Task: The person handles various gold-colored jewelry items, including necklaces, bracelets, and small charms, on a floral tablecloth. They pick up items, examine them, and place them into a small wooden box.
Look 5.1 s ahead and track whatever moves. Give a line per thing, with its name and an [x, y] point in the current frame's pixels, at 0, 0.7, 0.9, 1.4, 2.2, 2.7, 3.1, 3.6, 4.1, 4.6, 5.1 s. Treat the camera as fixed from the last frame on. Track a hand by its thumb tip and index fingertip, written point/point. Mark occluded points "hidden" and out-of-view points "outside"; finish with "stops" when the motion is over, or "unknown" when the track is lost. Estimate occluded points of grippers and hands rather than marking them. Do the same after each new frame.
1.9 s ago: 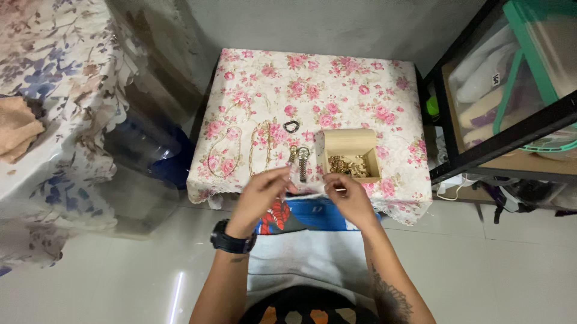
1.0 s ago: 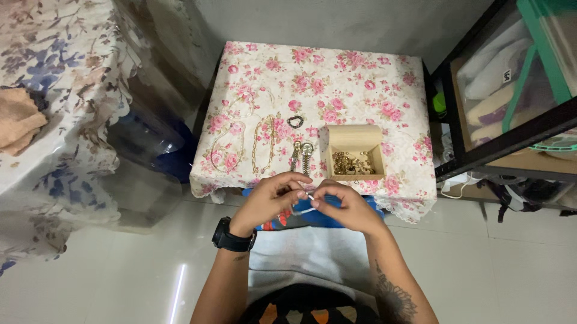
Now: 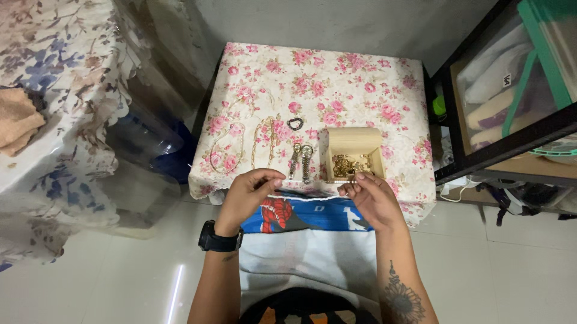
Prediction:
white bead necklace: [307, 194] [303, 191] [301, 189] [291, 188] [259, 179] [238, 170] [265, 150] [293, 128] [303, 123] [294, 103] [291, 109]
left hand: [277, 182]/[283, 178] [254, 165]/[263, 167] [245, 164]/[252, 159] [253, 174]/[251, 150] [244, 164]/[245, 150] [223, 164]/[224, 154] [256, 158]/[256, 144] [275, 136]/[277, 113] [295, 127]/[289, 113] [284, 112]/[279, 91] [290, 148]/[292, 137]
right hand: [361, 176]/[357, 181] [358, 178]/[355, 168] [355, 178]/[352, 171] [332, 175]/[333, 167] [291, 178]/[285, 171] [265, 165]/[260, 157] [280, 141]/[277, 134] [317, 124]/[315, 119] [312, 118]/[311, 114] [306, 108]/[310, 99] [298, 141]/[295, 123]

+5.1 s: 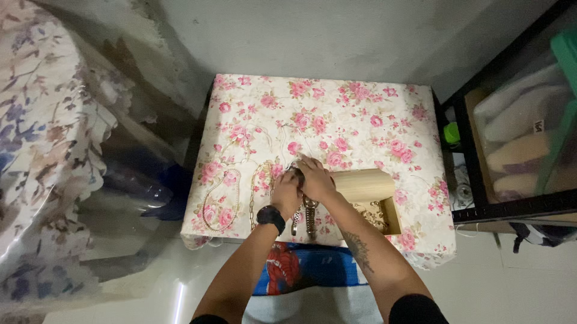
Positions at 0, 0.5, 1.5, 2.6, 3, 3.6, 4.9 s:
white bead necklace: [298, 159] [300, 172] [295, 156] stops
dark bead bracelet: [296, 174] [295, 184] stops
thin gold chain necklace: hidden hidden [372, 219] [406, 234] [399, 230] [397, 228] [421, 233]
chunky gold bracelet: hidden hidden hidden [416, 219] [422, 223] [404, 227] hidden
left hand: [297, 192]/[298, 179] [298, 198]/[298, 194] [354, 239]/[347, 211] [380, 233]/[383, 218] [383, 231]/[384, 226] [390, 223]/[392, 208] [406, 237]/[412, 226]
right hand: [305, 184]/[300, 163] [316, 185]/[305, 175] [368, 220]/[372, 216] [424, 226]/[420, 221] [428, 230]/[423, 225] [410, 229]/[404, 225] [439, 234]/[433, 226]

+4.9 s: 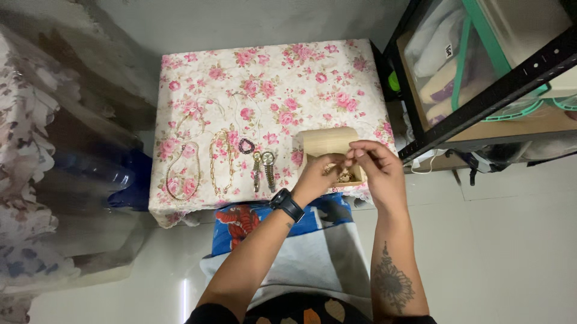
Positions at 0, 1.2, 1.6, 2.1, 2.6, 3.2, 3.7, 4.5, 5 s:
thin gold chain necklace: [349, 157] [261, 170] [246, 179] [255, 180] [268, 181] [267, 185] [267, 183] [263, 188] [262, 185]
left hand: [341, 167]/[346, 157] [201, 174]/[215, 165] [183, 181]/[193, 180] [232, 188]/[242, 184] [264, 188]/[265, 187] [264, 189]/[264, 188] [261, 189]/[262, 187] [261, 191]/[261, 191] [259, 187]/[264, 190]
right hand: [358, 151]/[354, 146] [307, 172]/[301, 167] [288, 181]/[288, 178] [275, 182]/[274, 177] [277, 178]/[275, 175] [274, 186]/[271, 183] [274, 185]/[273, 182] [269, 189]/[267, 186] [267, 190]/[265, 185]

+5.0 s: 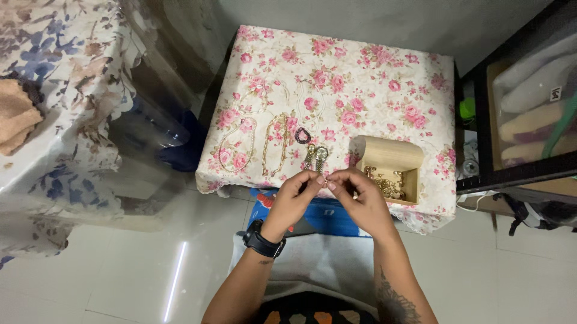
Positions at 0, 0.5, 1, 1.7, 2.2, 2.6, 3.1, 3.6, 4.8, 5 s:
thin gold chain necklace: [325, 180] [330, 184] [335, 184] [341, 187] [350, 195] [353, 198] [356, 200] [361, 202] [365, 204] [367, 203]
left hand: [321, 181]/[323, 185] [328, 189]/[325, 185] [329, 186]/[330, 178] [335, 193]/[339, 182] [345, 200]/[345, 195] [346, 203]/[345, 190] [349, 206]/[348, 197] [350, 209]/[353, 200] [358, 212]/[358, 201] [358, 214]/[362, 200]
right hand: [330, 186]/[329, 180] [336, 187]/[334, 181] [340, 185]/[339, 182] [347, 193]/[345, 189] [357, 197]/[357, 194] [358, 206]/[359, 196] [363, 201]/[363, 197] [367, 204]/[366, 201] [372, 206]/[372, 202] [372, 207]/[371, 203]

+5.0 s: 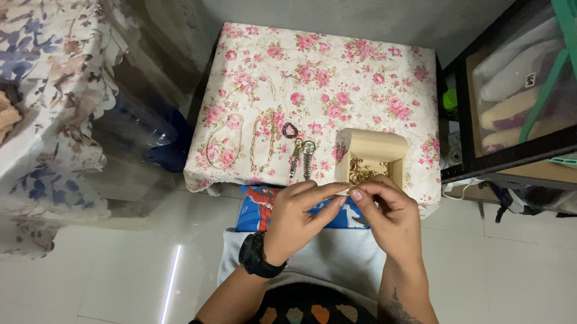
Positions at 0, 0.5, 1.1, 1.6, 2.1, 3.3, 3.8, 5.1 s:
thin gold chain necklace: [349, 190] [343, 191] [336, 187] [336, 189] [334, 193] [342, 194] [344, 196] [349, 209]
left hand: [340, 201]/[343, 186] [335, 197]/[337, 186] [329, 195]/[328, 186] [330, 196]/[330, 187] [330, 196]/[328, 193] [337, 200]/[339, 195] [337, 200]/[337, 190] [342, 208]/[340, 202]
right hand: [355, 194]/[354, 191] [349, 201]/[350, 190] [340, 195]/[343, 185] [341, 196]/[341, 184] [339, 198]/[338, 187] [346, 202]/[345, 190] [349, 205]/[351, 197] [355, 217]/[360, 208]

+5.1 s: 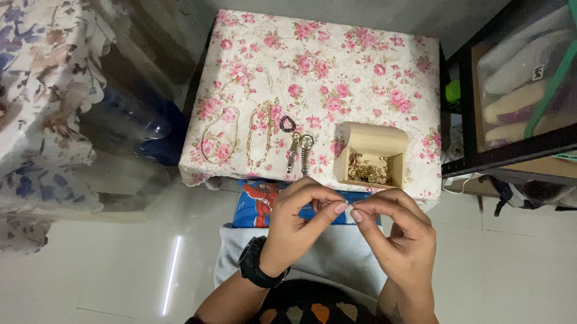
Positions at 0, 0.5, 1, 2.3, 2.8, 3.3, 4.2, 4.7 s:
left hand: [342, 206]/[340, 200] [344, 212]/[343, 204] [346, 216]/[350, 206] [340, 214]/[345, 204] [343, 214]/[344, 204] [344, 216]/[344, 206] [342, 214]/[346, 205] [339, 215]/[341, 206]

